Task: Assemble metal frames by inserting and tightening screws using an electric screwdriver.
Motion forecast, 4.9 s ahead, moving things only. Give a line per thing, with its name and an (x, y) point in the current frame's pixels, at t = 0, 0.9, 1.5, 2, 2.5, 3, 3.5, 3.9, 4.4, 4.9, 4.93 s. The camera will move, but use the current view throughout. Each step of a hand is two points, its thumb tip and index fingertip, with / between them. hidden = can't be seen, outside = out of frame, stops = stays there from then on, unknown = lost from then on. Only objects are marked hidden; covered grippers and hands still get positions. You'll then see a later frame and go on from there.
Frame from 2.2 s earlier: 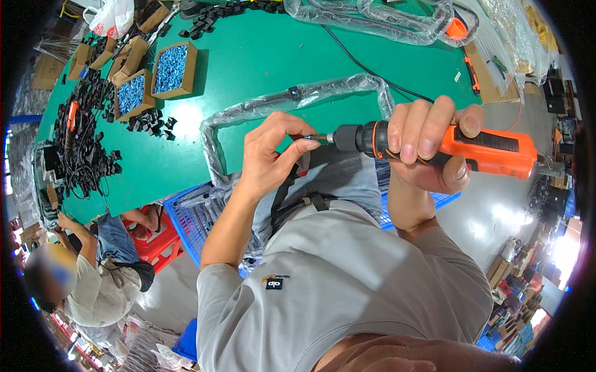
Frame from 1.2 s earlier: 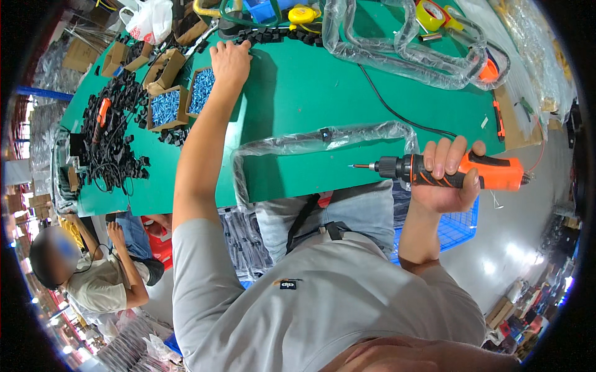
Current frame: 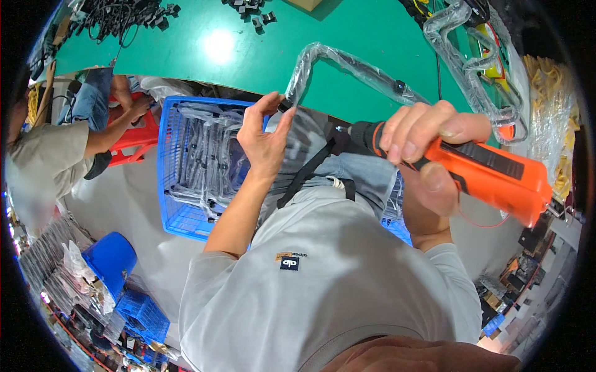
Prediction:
orange electric screwdriver: (452, 163) (359, 108) (318, 137) (317, 156) (473, 226) (542, 199) (525, 152) (520, 148) (506, 153) (481, 166) (479, 169)
plastic-wrapped U-shaped metal frame: (393, 86) (369, 69) (398, 89) (397, 87) (391, 83) (379, 71) (141, 130) (194, 177) hidden hidden hidden
black plastic end clip: (284, 105) (297, 106) (300, 109) (296, 107) (276, 102) (230, 113) hidden hidden hidden hidden hidden
left hand: (291, 109)/(274, 93) (303, 111)/(289, 102) (304, 109)/(292, 110) (305, 108)/(291, 110) (291, 95)/(276, 91) (246, 101)/(241, 97) (133, 228)/(143, 227) (197, 215)/(205, 218) (240, 186)/(239, 192) (402, 95)/(395, 89) (422, 88)/(415, 81)
right hand: (430, 185)/(451, 128) (310, 111)/(320, 72) (273, 132)/(273, 103) (267, 154)/(263, 129) (418, 220)/(454, 198) (558, 229)/(563, 216) (543, 158)/(545, 149) (537, 149)/(539, 139) (505, 142)/(503, 136) (470, 144)/(481, 141) (468, 144)/(479, 142)

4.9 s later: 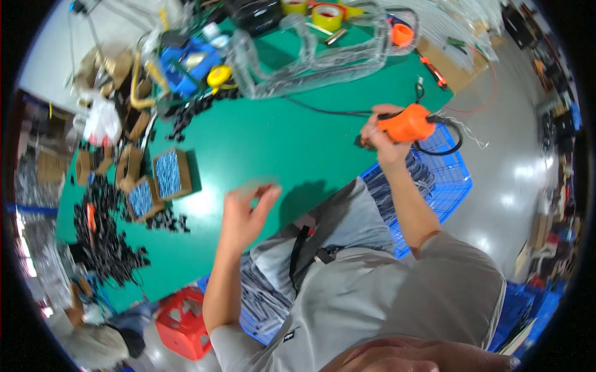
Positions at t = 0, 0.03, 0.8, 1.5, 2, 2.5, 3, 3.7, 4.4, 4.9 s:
orange electric screwdriver: (399, 127) (401, 131) (400, 155) (410, 126) (398, 110) (396, 105) (386, 92) (382, 97) (374, 110) (380, 107)
plastic-wrapped U-shaped metal frame: (321, 78) (321, 78) (323, 71) (260, 28) (228, 185) (188, 197) (283, 182) (277, 176) (281, 171) (281, 171)
left hand: (275, 189)/(272, 184) (280, 164)/(277, 158) (374, 37)/(366, 39) (122, 57)/(186, 62) (160, 258)/(180, 266) (180, 331)/(174, 328) (250, 274)/(229, 278) (290, 178)/(283, 166) (181, 135)/(172, 136) (188, 218)/(179, 209)
right hand: (368, 129)/(375, 109) (368, 132)/(375, 112) (368, 148)/(380, 132) (388, 123)/(392, 108) (380, 105)/(382, 92) (380, 101)/(381, 87) (366, 93)/(365, 81) (362, 98)/(363, 83) (351, 108)/(354, 90) (357, 106)/(359, 88)

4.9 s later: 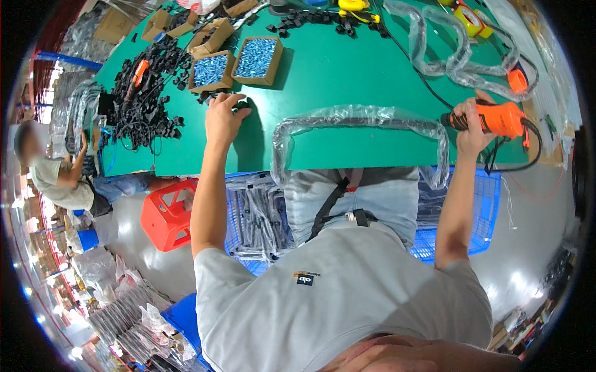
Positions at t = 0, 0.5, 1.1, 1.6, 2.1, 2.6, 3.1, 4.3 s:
orange electric screwdriver: (484, 119) (481, 115) (479, 119) (480, 123) (483, 110) (500, 143) (485, 170) (465, 136)
black plastic saddle clip: (240, 105) (333, 129) (362, 121) stops
small blue screw: hidden hidden hidden hidden hidden (243, 59) (359, 135) (377, 134)
left hand: (246, 110)/(242, 98) (332, 136)/(334, 122) (364, 129)/(365, 109) (306, 75)/(299, 61) (263, 63)/(263, 59) (241, 62)/(239, 57) (352, 136)/(355, 129) (366, 128)/(369, 111)
right hand: (468, 104)/(476, 91) (459, 103)/(469, 90) (452, 106)/(462, 92) (457, 111)/(467, 95) (467, 97)/(474, 84) (500, 134)/(506, 105) (504, 179)/(517, 131) (447, 128)/(456, 95)

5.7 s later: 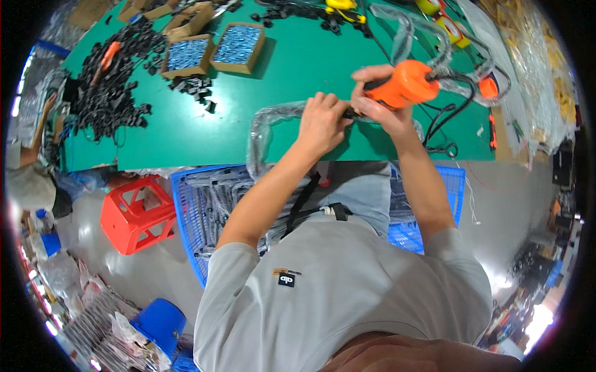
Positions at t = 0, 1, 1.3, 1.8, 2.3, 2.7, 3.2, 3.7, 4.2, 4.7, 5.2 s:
orange electric screwdriver: (396, 89) (464, 163) (463, 160) (458, 162) (457, 158) (466, 170) (481, 183) (481, 184) (473, 155) (492, 182) (502, 221)
black plastic end clip: hidden hidden (331, 28) hidden hidden hidden hidden hidden (346, 139) (365, 148) (419, 163)
small blue screw: hidden hidden hidden hidden hidden (308, 69) (363, 130) (363, 129) (385, 123) (421, 141) (463, 179)
left hand: (345, 120)/(346, 109) (333, 38)/(332, 25) (333, 36)/(333, 26) (253, 41)/(243, 36) (239, 47)/(236, 44) (298, 63)/(297, 64) (355, 127)/(359, 127) (356, 123)/(361, 128) (345, 126)/(353, 112) (372, 157)/(372, 135) (414, 170)/(427, 163)
right hand: (360, 101)/(360, 81) (454, 164)/(466, 137) (455, 163)/(466, 135) (451, 161)/(463, 132) (458, 154)/(466, 122) (481, 175)/(486, 146) (502, 205)/(521, 165) (497, 212)/(515, 176) (502, 158)/(505, 139) (521, 194)/(521, 176) (514, 236)/(525, 217)

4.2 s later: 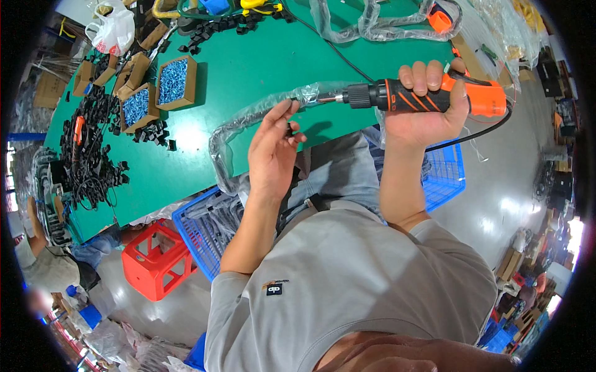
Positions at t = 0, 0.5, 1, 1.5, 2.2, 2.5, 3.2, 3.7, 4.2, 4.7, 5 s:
orange electric screwdriver: (426, 96) (462, 117) (494, 156) (484, 154) (459, 157) (452, 168) (455, 161) (453, 150) (450, 149) (446, 139) (447, 143)
black plastic end clip: (289, 131) (315, 132) (385, 125) (383, 137) (385, 138) (385, 137) (385, 137) (385, 137) (385, 134) (381, 130) (391, 130)
small blue screw: (314, 101) (361, 104) (429, 125) (437, 129) hidden hidden hidden hidden hidden hidden hidden
left hand: (281, 120)/(288, 102) (324, 138)/(318, 117) (382, 134)/(393, 122) (378, 144)/(390, 135) (379, 142)/(392, 135) (380, 140)/(390, 135) (381, 140)/(391, 135) (380, 140)/(390, 134) (381, 139)/(390, 133) (379, 141)/(389, 129) (388, 144)/(396, 130)
right hand: (463, 85)/(457, 62) (504, 119)/(495, 98) (515, 168)/(521, 143) (471, 147)/(481, 128) (432, 151)/(439, 138) (419, 164)/(434, 146) (424, 158)/(436, 141) (423, 150)/(433, 132) (417, 149)/(422, 131) (416, 144)/(418, 130) (420, 139)/(432, 124)

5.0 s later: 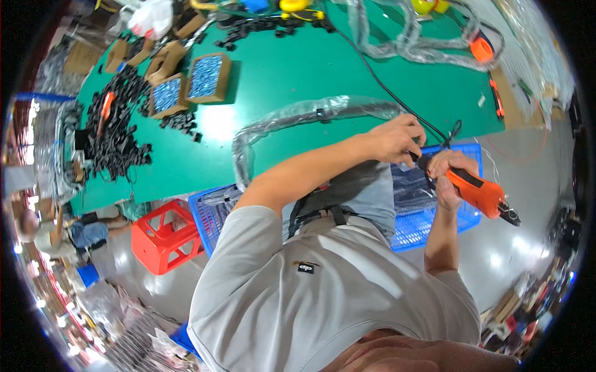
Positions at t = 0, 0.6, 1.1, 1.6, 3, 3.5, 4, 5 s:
orange electric screwdriver: (464, 184) (463, 173) (469, 165) (479, 166) (405, 144) (418, 136) (438, 183) (447, 127)
small blue screw: hidden hidden hidden hidden hidden (199, 69) (311, 149) (361, 124)
left hand: (409, 169)/(419, 157) (406, 163)/(413, 152) (404, 162)/(412, 151) (404, 161)/(413, 152) (218, 80)/(214, 75) (207, 71)/(205, 76) (303, 150)/(310, 149) (294, 49)/(284, 46)
right hand: (438, 175)/(453, 161) (431, 168)/(439, 153) (439, 164)/(448, 147) (452, 159)/(457, 141) (369, 142)/(381, 121) (397, 126)/(407, 106) (474, 199)/(491, 150) (483, 119)/(477, 108)

